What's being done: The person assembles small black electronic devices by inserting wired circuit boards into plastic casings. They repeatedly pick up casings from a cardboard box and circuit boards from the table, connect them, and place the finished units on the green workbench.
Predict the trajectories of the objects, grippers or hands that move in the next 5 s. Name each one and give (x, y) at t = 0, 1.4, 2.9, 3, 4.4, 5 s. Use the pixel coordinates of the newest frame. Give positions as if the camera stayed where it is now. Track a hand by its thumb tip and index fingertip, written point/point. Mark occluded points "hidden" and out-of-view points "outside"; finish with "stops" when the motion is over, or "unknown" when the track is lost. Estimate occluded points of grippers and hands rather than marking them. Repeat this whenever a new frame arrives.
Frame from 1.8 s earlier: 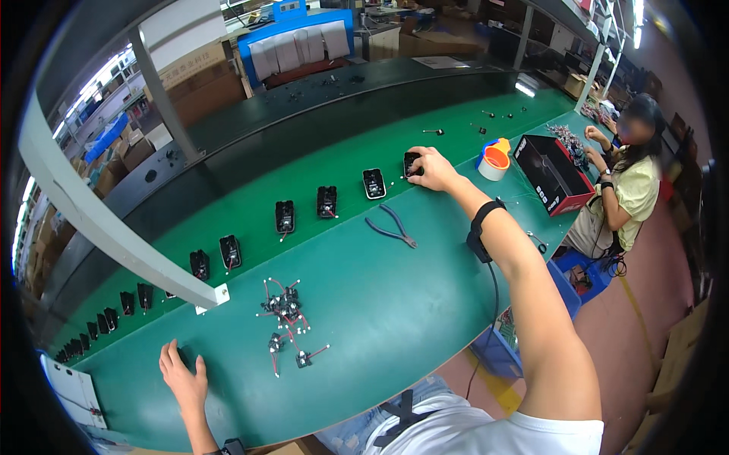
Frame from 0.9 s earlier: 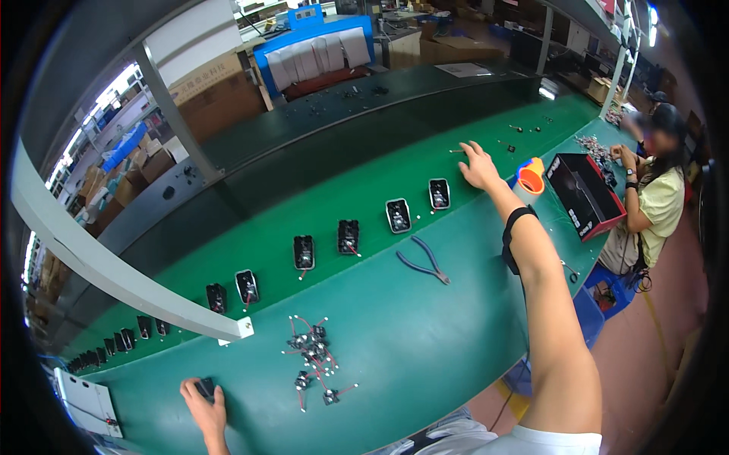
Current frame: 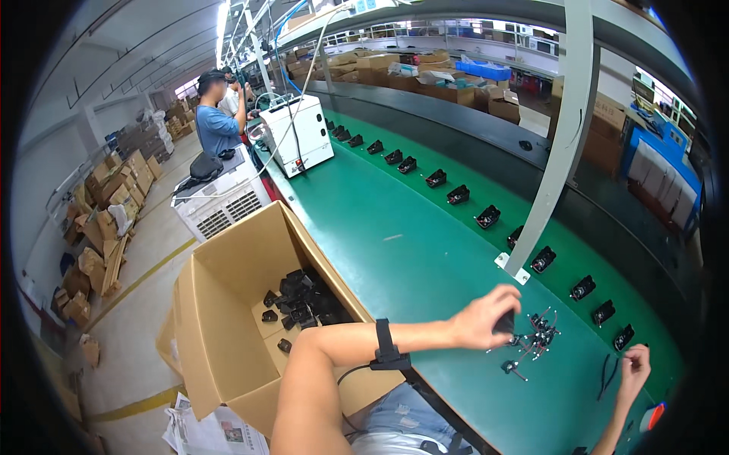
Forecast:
black plastic casing: (503, 321) (507, 344) (507, 356) (508, 351) (574, 355) (645, 357)
small wired circuit board: (640, 348) (523, 345) (525, 362) (525, 362) hidden hidden
left hand: (507, 335)/(515, 311) (498, 370)/(527, 318) (508, 311)/(524, 334) (509, 310)/(525, 334) (502, 356)/(494, 353) (432, 314)/(439, 305)
right hand: (625, 360)/(627, 359) (518, 356)/(526, 347) (516, 368)/(525, 361) (515, 369)/(524, 361) (564, 376)/(572, 363) (637, 371)/(640, 360)

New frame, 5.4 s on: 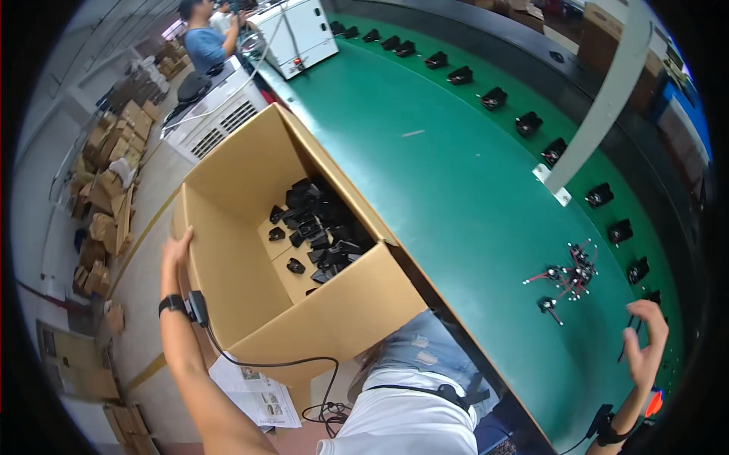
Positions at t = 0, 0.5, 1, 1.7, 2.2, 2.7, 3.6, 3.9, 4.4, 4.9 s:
large cardboard box: (290, 245) (287, 232) (286, 254) (258, 212) (284, 164) (316, 132) (295, 157) (268, 210) (242, 218) (262, 156)
pile of black plastic casings: (321, 227) (320, 230) (328, 265) hidden hidden hidden (458, 161) stops
left hand: (188, 227)/(176, 229) (238, 307)/(252, 301) (272, 341)/(284, 337) (99, 338)/(112, 328) (58, 284)/(65, 243) (23, 203)/(44, 153) (49, 249)/(68, 206) (149, 343)/(171, 298) (220, 354)/(240, 314) (113, 285)/(126, 253)
right hand: (627, 336)/(634, 313) (337, 311)/(332, 291) (346, 345)/(352, 335) (382, 281)/(380, 242) (415, 239)/(407, 198) (438, 214)/(425, 181) (427, 222)/(423, 188) (361, 283)/(378, 245) (335, 301)/(355, 259) (384, 244)/(402, 200)

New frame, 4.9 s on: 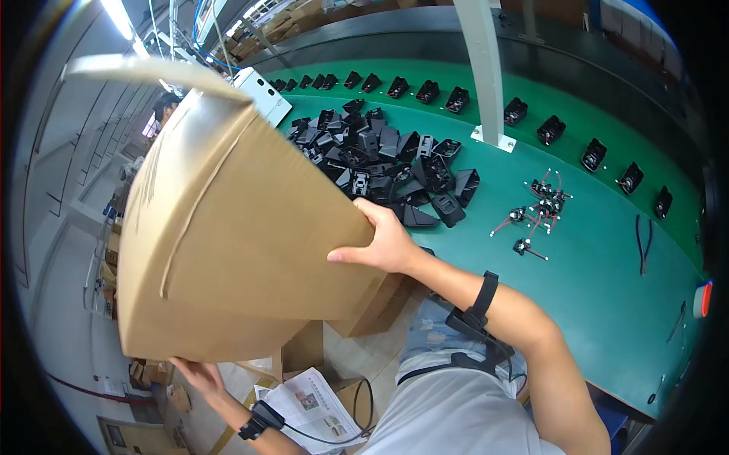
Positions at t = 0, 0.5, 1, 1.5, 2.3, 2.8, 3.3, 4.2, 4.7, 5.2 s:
large cardboard box: (239, 227) (244, 177) (258, 160) (244, 173) (243, 260) (266, 272) (240, 287) (215, 138) (220, 132) (196, 241)
left hand: (166, 358)/(170, 333) (139, 290)/(129, 262) (130, 220)/(124, 187) (132, 282)/(118, 255) (285, 387)/(294, 359) (316, 388)/(325, 365) (293, 402)/(299, 381) (129, 306)/(120, 275) (118, 293)/(111, 263) (228, 373)/(228, 358)
right hand: (330, 257)/(337, 219) (369, 190)/(367, 161) (393, 158)/(386, 143) (366, 170)/(363, 145) (314, 310)/(318, 270) (328, 327)/(328, 293) (301, 351)/(298, 320) (339, 147)/(344, 106) (341, 141)/(345, 104) (260, 301)/(266, 256)

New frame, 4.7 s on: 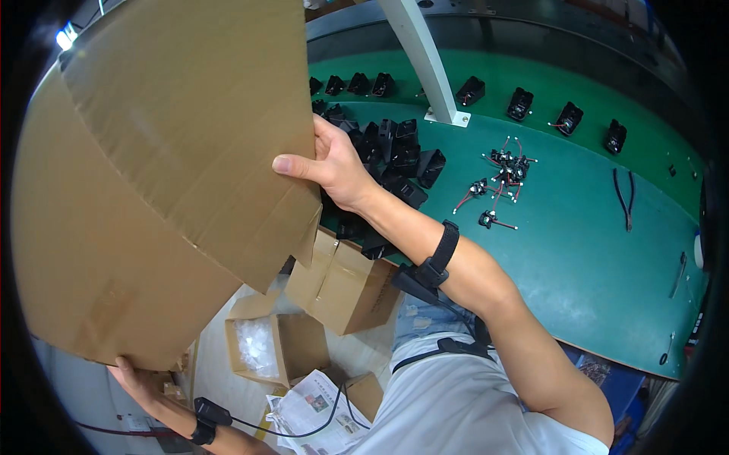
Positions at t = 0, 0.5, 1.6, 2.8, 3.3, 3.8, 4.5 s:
large cardboard box: (165, 176) (172, 288) (261, 281) (289, 276) stops
left hand: (115, 358)/(101, 329) (240, 405)/(235, 390) (376, 309)/(378, 301) (374, 339)/(412, 324) (429, 360)/(473, 340) (451, 340)/(486, 323) (419, 317)/(447, 307)
right hand: (274, 163)/(274, 122) (242, 335)/(235, 290) (305, 306)/(303, 301) (601, 165)/(601, 158) (645, 156)/(653, 150) (640, 160)/(641, 158) (656, 152)/(658, 151)

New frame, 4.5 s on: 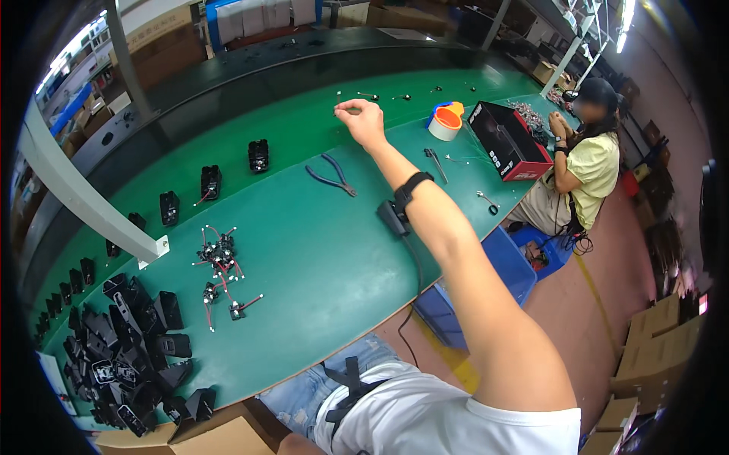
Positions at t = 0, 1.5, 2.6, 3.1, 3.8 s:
black plastic casing: (200, 404) (205, 382) (235, 298) (237, 300) (257, 269)
small wired circuit board: (345, 109) (259, 284) (229, 319) hidden hidden
left hand: (265, 436)/(271, 410) (228, 374)/(191, 384) (269, 312)/(206, 268) (275, 313)/(220, 263) (293, 281)/(247, 232)
right hand: (337, 113)/(339, 110) (277, 270)/(272, 265) (264, 303)/(251, 301) (275, 297)/(254, 295) (291, 283)/(270, 275)

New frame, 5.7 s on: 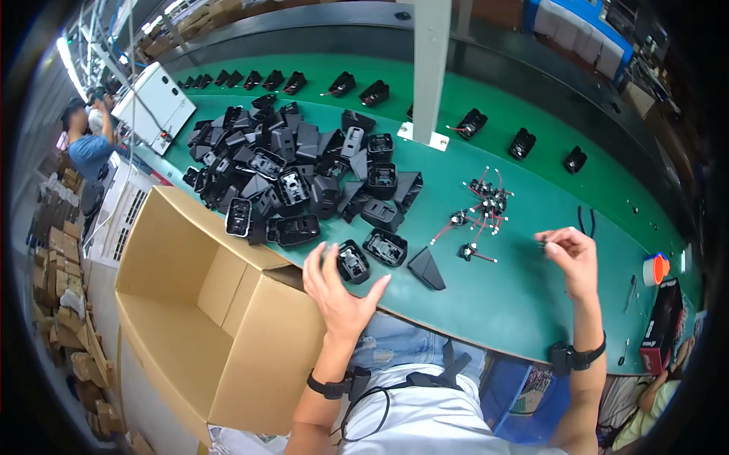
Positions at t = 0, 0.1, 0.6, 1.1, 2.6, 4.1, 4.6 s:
black plastic casing: (426, 268) (426, 268) (439, 278) (498, 278) (480, 272) (491, 271) (578, 172)
black plastic casing: (352, 262) (352, 262) (352, 262) (352, 262) (352, 262) (352, 262) (376, 250)
small wired circuit board: (542, 242) (522, 251) (513, 261) (505, 289) hidden hidden hidden
left hand: (381, 276)/(343, 249) (375, 278)/(333, 253) (449, 299)/(447, 244) (501, 319)/(511, 237) (493, 294)/(496, 226) (500, 302)/(485, 233) (395, 265)/(369, 230)
right hand: (548, 249)/(551, 246) (527, 256)/(528, 252) (521, 265)/(525, 260) (512, 301)/(518, 292) (497, 297)/(506, 270) (518, 290)/(497, 281) (575, 187)/(578, 175)

